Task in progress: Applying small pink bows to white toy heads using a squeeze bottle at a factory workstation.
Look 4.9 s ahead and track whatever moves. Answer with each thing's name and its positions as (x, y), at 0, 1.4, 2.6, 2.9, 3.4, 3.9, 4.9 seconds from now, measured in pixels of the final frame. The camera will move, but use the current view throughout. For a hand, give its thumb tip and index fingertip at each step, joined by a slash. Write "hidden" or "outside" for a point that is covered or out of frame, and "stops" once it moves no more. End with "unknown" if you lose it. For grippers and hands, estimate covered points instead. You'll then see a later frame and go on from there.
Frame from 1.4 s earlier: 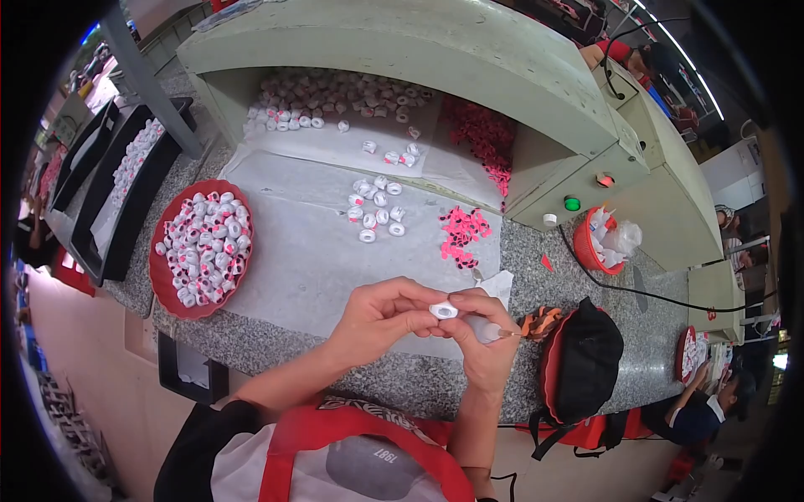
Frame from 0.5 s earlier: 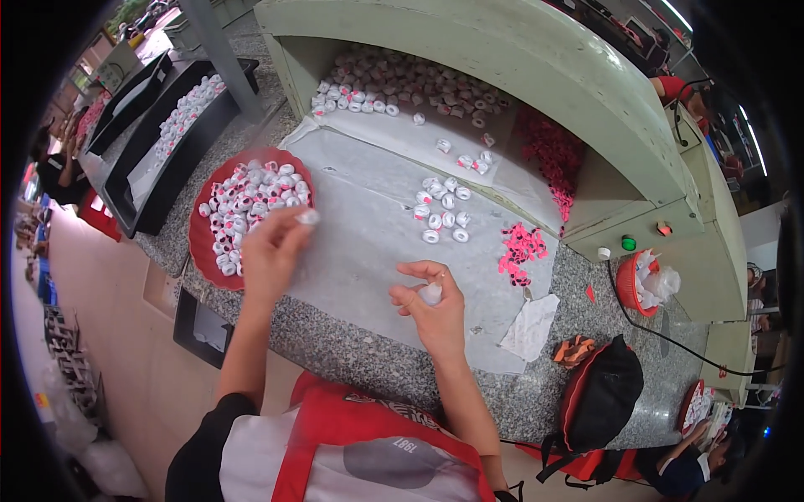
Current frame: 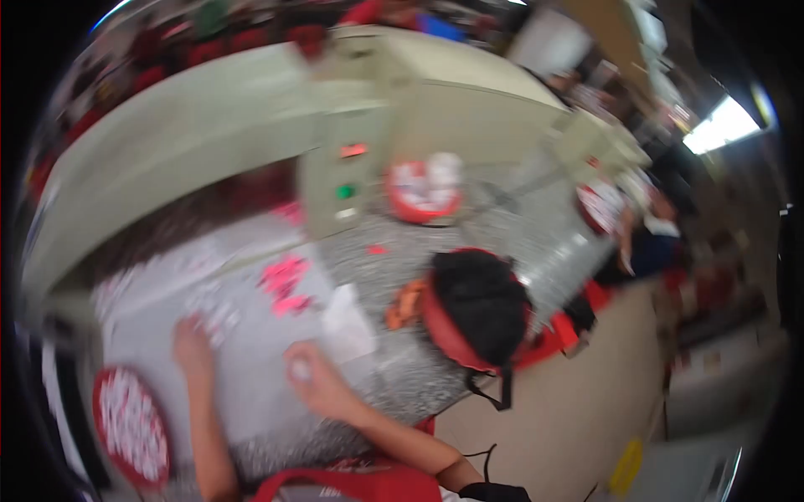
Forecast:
translucent squeeze bottle: (300, 369) (323, 405) (320, 410) (327, 408) (316, 314) (306, 356) (297, 344)
white toy head: hidden (225, 375) (222, 377) (224, 375) (201, 382) (223, 369) (240, 364)
left hand: (190, 330)/(188, 320) (259, 375)/(238, 352) (252, 381)/(239, 354) (253, 384)/(238, 355) (232, 388)/(218, 363) (249, 375)/(237, 353) (255, 365)/(250, 347)
right hand: (287, 373)/(284, 355) (300, 397)/(302, 385) (296, 401)/(295, 391) (303, 398)/(303, 388) (301, 318)/(307, 307) (274, 364)/(273, 354) (272, 365)/(268, 351)

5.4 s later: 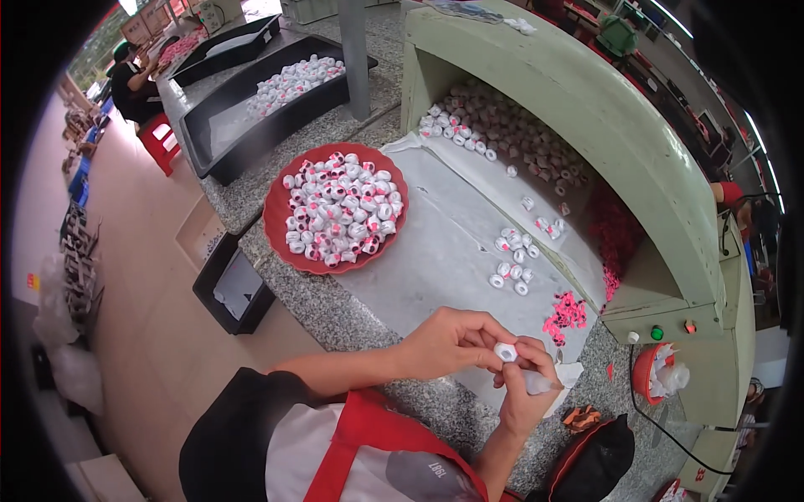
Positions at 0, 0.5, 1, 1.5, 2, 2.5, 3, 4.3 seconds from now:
translucent squeeze bottle: (536, 383) (508, 353) (558, 386) (554, 436) (558, 431) (564, 432) (567, 438) (524, 330)
white toy head: (496, 281) (496, 281) (528, 319) (541, 353) (544, 352) (541, 350) (539, 352) (490, 320)
left hand: (495, 361)/(512, 343) (389, 222)/(396, 200) (527, 310)/(531, 307) (528, 363)/(549, 339) (533, 360)/(555, 340) (531, 361)/(548, 334) (529, 364)/(547, 336) (492, 329)/(498, 308)
right hand: (505, 363)/(516, 349) (484, 339)/(505, 321) (549, 388)/(567, 374) (545, 425)/(562, 414) (552, 417)/(565, 408) (556, 415)/(570, 408) (557, 419)/(577, 412) (528, 325)/(534, 327)

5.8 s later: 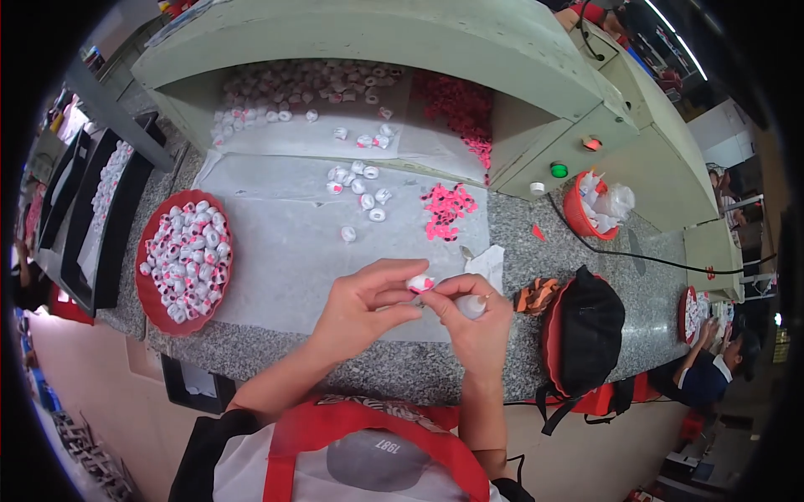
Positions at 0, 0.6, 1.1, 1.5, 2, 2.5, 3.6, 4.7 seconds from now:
translucent squeeze bottle: (471, 305) (420, 291) (453, 309) (444, 306) (425, 301) (359, 299) (471, 349) (460, 349)
white toy head: (420, 284) (383, 272) (411, 288) (396, 302) (381, 303) (212, 268) hidden hidden
white toy head: (348, 233) (348, 233) (348, 233) (348, 233) (348, 233) (348, 233) (390, 286) (384, 286)
small pink bow: (426, 286) (384, 274) (414, 289) hidden hidden hidden hidden hidden
left hand: (401, 301)/(408, 269) (375, 279)/(380, 254) (396, 296)/(391, 262) (384, 314)/(386, 295) (377, 316)/(374, 296) (217, 284)/(212, 267) (395, 302)/(395, 270) (387, 302)/(387, 269)
right hand: (421, 297)/(432, 292) (393, 289)/(401, 279) (410, 301)/(422, 282) (400, 307)/(406, 291) (387, 303)/(391, 290) (329, 299)/(335, 289) (453, 342)/(469, 323) (437, 335)/(455, 320)

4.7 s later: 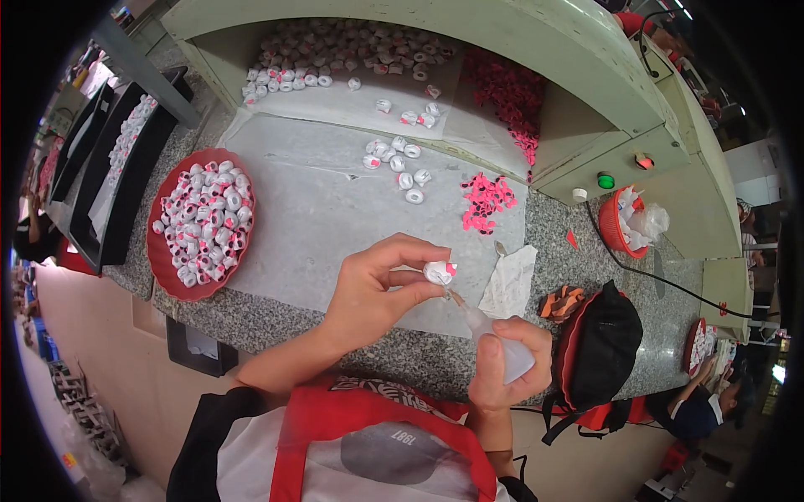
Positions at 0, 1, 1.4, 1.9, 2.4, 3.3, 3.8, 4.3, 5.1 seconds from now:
translucent squeeze bottle: (506, 353) (519, 322) (499, 232) (486, 292) (478, 292) (492, 302) (472, 304) (432, 283) (411, 268)
white toy head: (438, 272) (429, 266) (397, 257) (438, 263) (428, 275) (451, 284) (427, 299) (386, 280) (208, 206)
small pink bow: hidden hidden hidden (445, 280) (427, 280) (448, 277) hidden hidden hidden
left hand: (435, 289)/(443, 253) (427, 288)/(432, 251) (400, 272)/(402, 242) (435, 279)/(439, 247) (415, 291)/(430, 259) (439, 293)/(444, 267) (417, 312)/(419, 289) (383, 293)/(387, 271) (213, 210)/(210, 192)
right hand: (484, 333)/(507, 322) (507, 306)/(515, 297) (487, 236)/(503, 228) (455, 286)/(461, 278) (437, 287)/(454, 281) (453, 296)/(465, 281) (434, 303)/(442, 291) (397, 285)/(400, 271) (378, 262)/(385, 248)

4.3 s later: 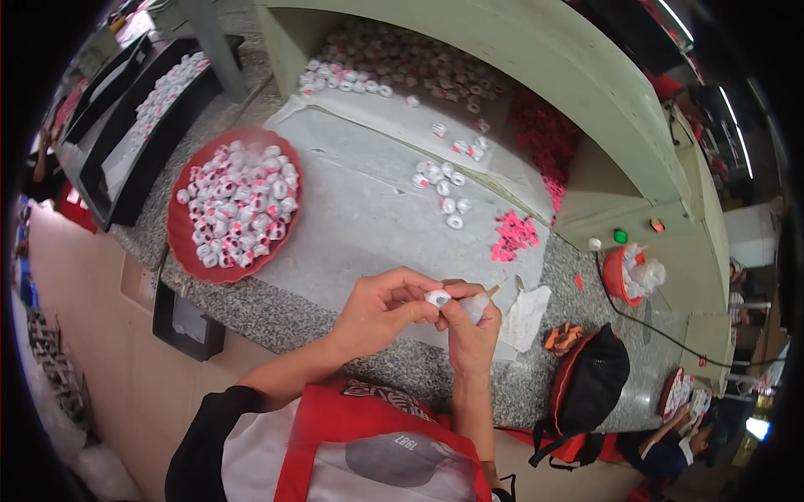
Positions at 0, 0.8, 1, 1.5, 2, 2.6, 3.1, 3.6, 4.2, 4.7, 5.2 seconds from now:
translucent squeeze bottle: (475, 307) (457, 291) (465, 308) (521, 331) (539, 380) (533, 376) (533, 378) (540, 383) (509, 265) (532, 321) (525, 342)
white toy head: (437, 299) (261, 185) hidden hidden hidden hidden hidden hidden hidden hidden hidden
white toy head: (420, 181) (420, 181) (420, 181) (454, 269) (492, 299) (495, 302) (492, 300) (494, 302) (458, 280) (478, 283) (496, 312)
small pink bow: hidden hidden hidden hidden hidden hidden hidden hidden hidden (499, 296) (487, 313)
left hand: (432, 311)/(439, 290) (265, 191)/(266, 172) (391, 178)/(391, 157) (445, 248)/(457, 245) (483, 315)/(498, 284) (484, 312)/(497, 285) (481, 308)/(493, 282) (482, 318)/(489, 285) (446, 294)/(451, 265) (464, 299)/(473, 271) (480, 324)/(496, 299)
right hand: (442, 304)/(447, 292) (429, 281)/(435, 268) (442, 309)/(454, 279) (511, 331)/(525, 305) (527, 372)/(544, 358) (522, 363)/(533, 351) (519, 362)/(534, 353) (523, 367)/(541, 358) (503, 263)/(512, 260) (506, 302)/(507, 296) (494, 323)/(506, 315)

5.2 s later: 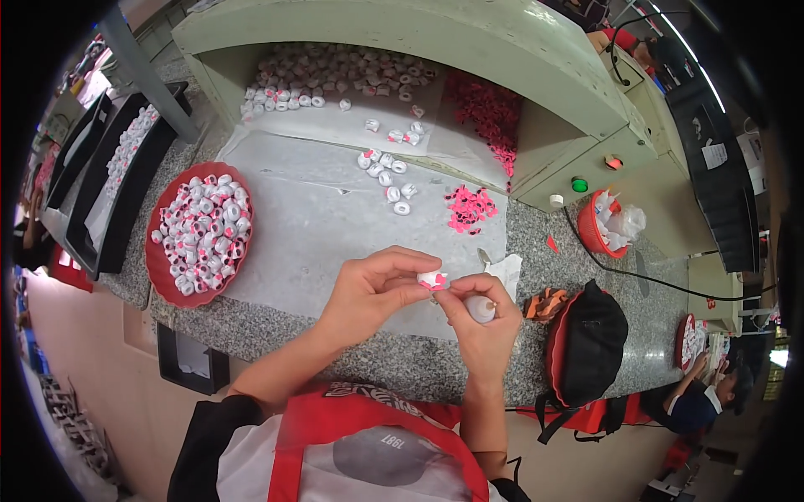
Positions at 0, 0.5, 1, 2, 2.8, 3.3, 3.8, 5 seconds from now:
translucent squeeze bottle: (480, 307) (489, 308) (453, 278) (413, 287) (472, 300) (488, 318) (493, 338) (498, 346)
white toy head: (431, 280) (448, 276) (414, 261) (363, 275) (297, 224) stops
white toy head: (401, 207) (401, 207) (401, 207) (401, 207) (403, 206) (425, 259) (437, 266) (436, 269)
small pink bow: (432, 285) (452, 280) (419, 264) hidden hidden hidden hidden hidden
left hand: (424, 297)/(435, 268) (434, 289)/(447, 265) (409, 273)/(415, 252) (356, 282)/(358, 268) (401, 212)/(402, 202) (419, 268)/(426, 244) (429, 283)/(434, 251) (424, 289)/(429, 254)
right hand: (442, 293)/(452, 283) (452, 290)/(464, 283) (419, 275)/(424, 266) (369, 279)/(375, 276) (452, 293)/(465, 278) (474, 309)/(490, 292) (477, 324)/(490, 312) (481, 333)/(491, 322)

